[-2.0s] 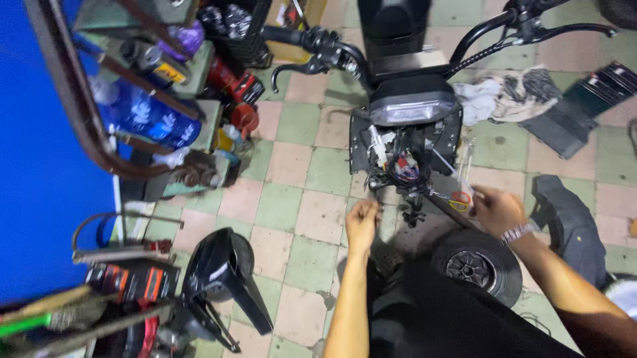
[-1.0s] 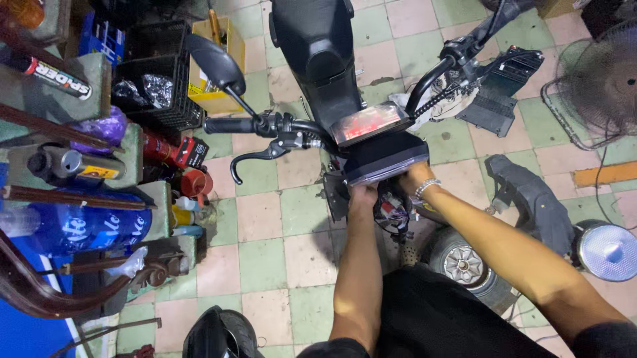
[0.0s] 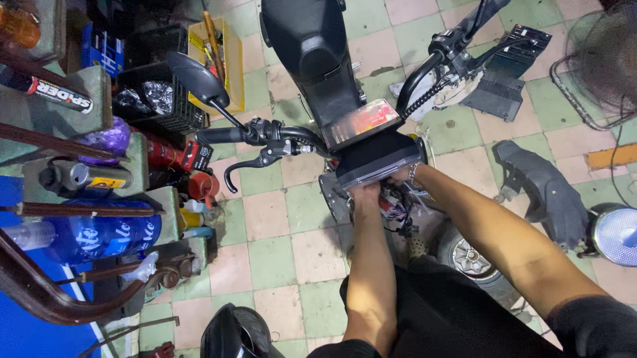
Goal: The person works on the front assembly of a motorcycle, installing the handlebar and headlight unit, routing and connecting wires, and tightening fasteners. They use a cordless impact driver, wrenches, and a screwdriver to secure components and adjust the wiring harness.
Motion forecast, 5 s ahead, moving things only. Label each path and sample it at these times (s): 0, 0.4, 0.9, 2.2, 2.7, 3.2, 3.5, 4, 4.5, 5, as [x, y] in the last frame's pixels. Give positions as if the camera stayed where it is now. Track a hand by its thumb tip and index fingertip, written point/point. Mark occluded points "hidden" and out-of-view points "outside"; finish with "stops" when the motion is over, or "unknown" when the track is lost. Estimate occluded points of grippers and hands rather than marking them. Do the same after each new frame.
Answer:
white zip tie: hidden hidden [396, 177] [379, 182] [378, 186] [381, 190] [379, 189] [370, 180] [370, 184] [383, 176]
left hand: [344, 154]/[354, 141] [352, 159]/[349, 159] [355, 189]/[353, 186] [379, 182]/[380, 180] [377, 182]/[381, 185] [360, 175]/[360, 176] [362, 171]/[354, 171] [358, 171]/[352, 167] [363, 170]/[365, 170] [367, 157]/[374, 154]
right hand: [371, 169]/[363, 166] [370, 160]/[362, 149] [397, 178]/[390, 184] [384, 175]/[380, 186] [387, 198]/[389, 191] [383, 194]/[383, 189] [367, 173]/[373, 172] [370, 172]/[379, 169] [367, 183]/[367, 189] [385, 184]/[392, 188]

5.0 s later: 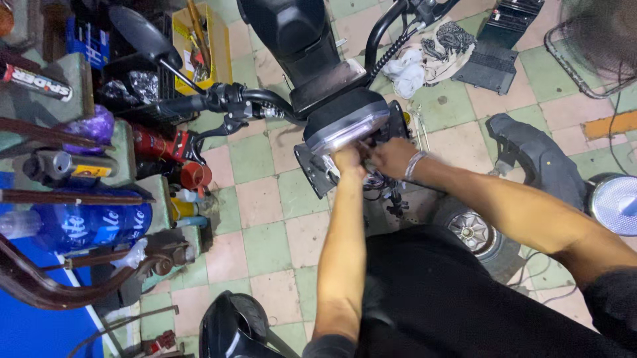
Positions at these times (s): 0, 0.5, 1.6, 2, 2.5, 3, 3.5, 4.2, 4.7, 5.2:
red and yellow handled scissors: [432, 170] [432, 170] [434, 193] [462, 209] [484, 254] [434, 190] [392, 149] [386, 135] [390, 204] [309, 240]
white zip tie: [364, 148] [353, 182] hidden hidden hidden hidden [328, 159] [327, 152] hidden hidden
left hand: [347, 128]/[354, 125] [355, 159]/[359, 163] [431, 201]/[432, 190] [453, 224]/[456, 220] [460, 261]/[467, 253] [337, 181]/[345, 191] [332, 157]/[334, 175] [330, 153]/[333, 167] [292, 242]/[303, 241] [312, 243]/[312, 235]
right hand: [367, 156]/[375, 160] [358, 202]/[362, 205] [437, 223]/[432, 222] [463, 239]/[459, 236] [469, 247]/[459, 243] [414, 185]/[416, 201] [370, 152]/[385, 161] [367, 150]/[391, 140] [386, 219]/[399, 205] [301, 242]/[318, 237]

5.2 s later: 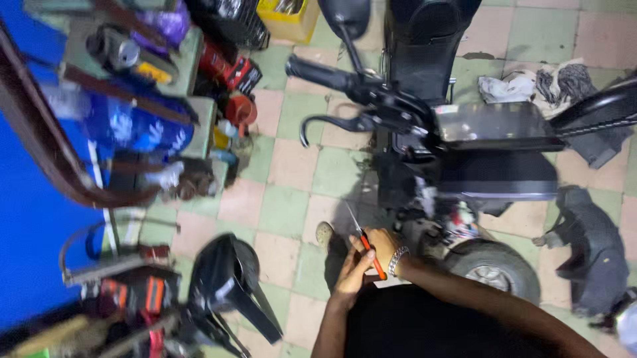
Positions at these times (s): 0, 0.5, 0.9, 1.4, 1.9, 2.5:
red and yellow handled scissors: [368, 247] [284, 184] [334, 92] outside outside outside
left hand: [371, 252]/[366, 238] [295, 198]/[299, 192] [342, 123]/[338, 103] [418, 32]/outside [322, 167]/[327, 165] [343, 248]/[343, 249]
right hand: [351, 239]/[366, 240] [321, 200]/[330, 193] [340, 168]/[346, 168] [324, 174]/[328, 180] [308, 200]/[311, 203] [312, 261]/[315, 258]

